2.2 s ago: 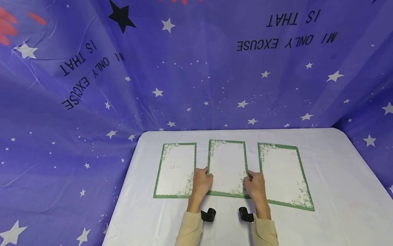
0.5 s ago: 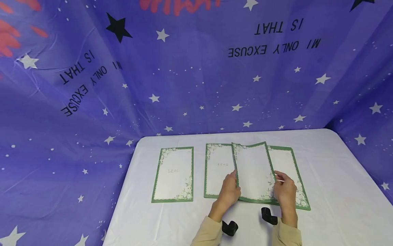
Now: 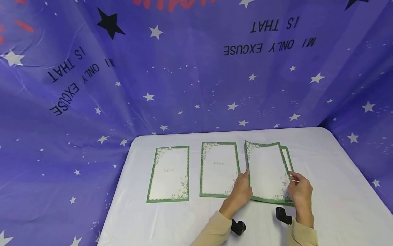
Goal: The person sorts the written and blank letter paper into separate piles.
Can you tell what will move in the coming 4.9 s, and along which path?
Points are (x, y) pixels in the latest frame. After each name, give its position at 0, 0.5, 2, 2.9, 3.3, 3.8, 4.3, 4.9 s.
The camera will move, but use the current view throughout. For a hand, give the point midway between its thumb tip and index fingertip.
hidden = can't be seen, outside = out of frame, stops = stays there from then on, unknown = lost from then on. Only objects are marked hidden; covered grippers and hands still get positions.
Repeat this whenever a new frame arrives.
left hand: (250, 180) (256, 182) (257, 183) (236, 170) (209, 168) (197, 170) (201, 173) (202, 173)
right hand: (294, 179) (303, 182) (301, 188) (278, 174) (254, 171) (240, 173) (240, 177) (241, 175)

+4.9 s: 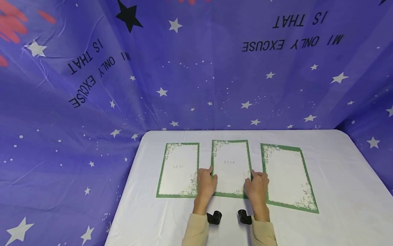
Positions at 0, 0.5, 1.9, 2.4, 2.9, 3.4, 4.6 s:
written green-bordered letter paper: (232, 168) (230, 168) (178, 169) stops
left hand: (213, 171) (210, 171) (157, 177) (159, 181) (164, 182) (163, 182) (210, 164)
right hand: (252, 176) (251, 174) (199, 178) (199, 179) (198, 179) (199, 179) (243, 167)

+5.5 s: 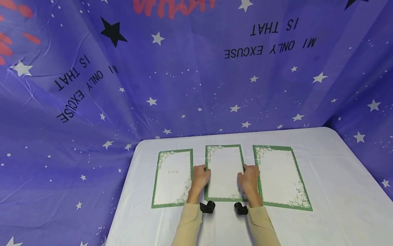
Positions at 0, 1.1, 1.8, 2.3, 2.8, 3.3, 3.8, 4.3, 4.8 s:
blank green-bordered letter paper: (225, 172) (261, 173) (280, 176) stops
left hand: (208, 168) (244, 170) (260, 175) (260, 176) (259, 177) (244, 168) (209, 165) (207, 174) (206, 170)
right hand: (244, 170) (285, 168) (304, 175) (303, 179) (305, 180) (281, 172) (252, 171) (245, 174) (244, 172)

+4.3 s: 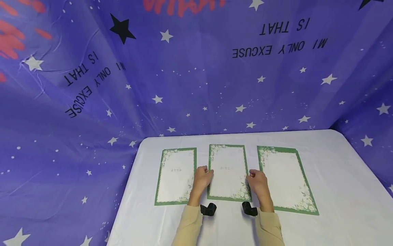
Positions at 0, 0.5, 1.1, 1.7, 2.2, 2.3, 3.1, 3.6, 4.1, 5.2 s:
written green-bordered letter paper: (228, 172) (228, 172) (226, 169) (199, 171) (178, 174) (176, 175) (176, 175) stops
left hand: (211, 174) (210, 170) (209, 167) (181, 174) (158, 179) (157, 180) (161, 180) (161, 180) (190, 167) (211, 168)
right hand: (250, 174) (248, 173) (247, 169) (218, 169) (197, 175) (196, 176) (196, 178) (202, 176) (237, 166) (250, 171)

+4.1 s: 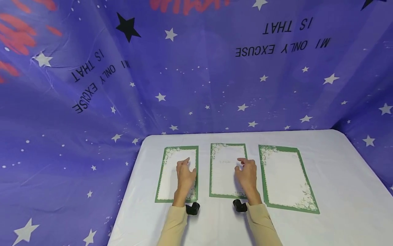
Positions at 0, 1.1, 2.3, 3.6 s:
written green-bordered letter paper: (229, 170) (231, 171) (200, 171) (179, 175)
left hand: (192, 165) (213, 166) (179, 170) (159, 178)
right hand: (238, 165) (251, 170) (222, 169) (198, 176)

